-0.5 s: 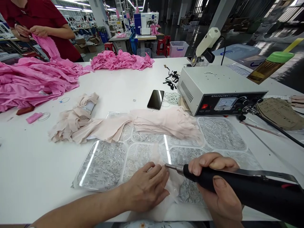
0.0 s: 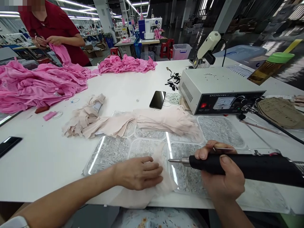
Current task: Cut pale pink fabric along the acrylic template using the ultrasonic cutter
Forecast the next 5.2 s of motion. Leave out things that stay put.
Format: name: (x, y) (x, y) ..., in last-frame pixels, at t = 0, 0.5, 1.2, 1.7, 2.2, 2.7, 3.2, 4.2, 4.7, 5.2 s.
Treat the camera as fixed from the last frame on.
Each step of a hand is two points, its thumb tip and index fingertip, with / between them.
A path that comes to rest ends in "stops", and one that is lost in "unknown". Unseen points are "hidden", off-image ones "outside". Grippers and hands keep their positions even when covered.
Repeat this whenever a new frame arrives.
black handheld ultrasonic cutter: (240, 167) (237, 171) (234, 173) (248, 178) (242, 173) (241, 169) (241, 168) (239, 166) (238, 164) (240, 175)
pale pink fabric piece: (150, 187) (146, 183) (150, 181) (148, 173) (146, 172) (144, 169) stops
left hand: (156, 182)/(160, 180) (148, 177)/(156, 170) (129, 175)/(126, 185) (154, 160)/(160, 158) (158, 160)/(164, 157) (160, 160)/(171, 153) (160, 161)/(171, 155) (160, 159)/(166, 160) (158, 157)/(166, 161) (158, 156)/(166, 163)
right hand: (219, 155)/(217, 151) (221, 161)/(216, 153) (216, 163)/(212, 154) (230, 166)/(226, 156) (223, 163)/(220, 152) (221, 159)/(217, 150) (222, 159)/(219, 150) (221, 156)/(218, 149) (222, 156)/(218, 148) (228, 170)/(220, 159)

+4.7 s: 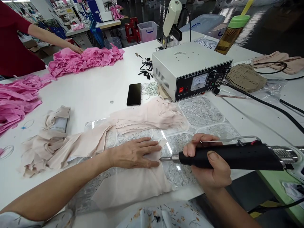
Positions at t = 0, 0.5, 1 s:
black handheld ultrasonic cutter: (226, 156) (232, 173) (231, 176)
right hand: (209, 150)/(204, 142) (219, 169)/(208, 157) (217, 172)/(207, 161)

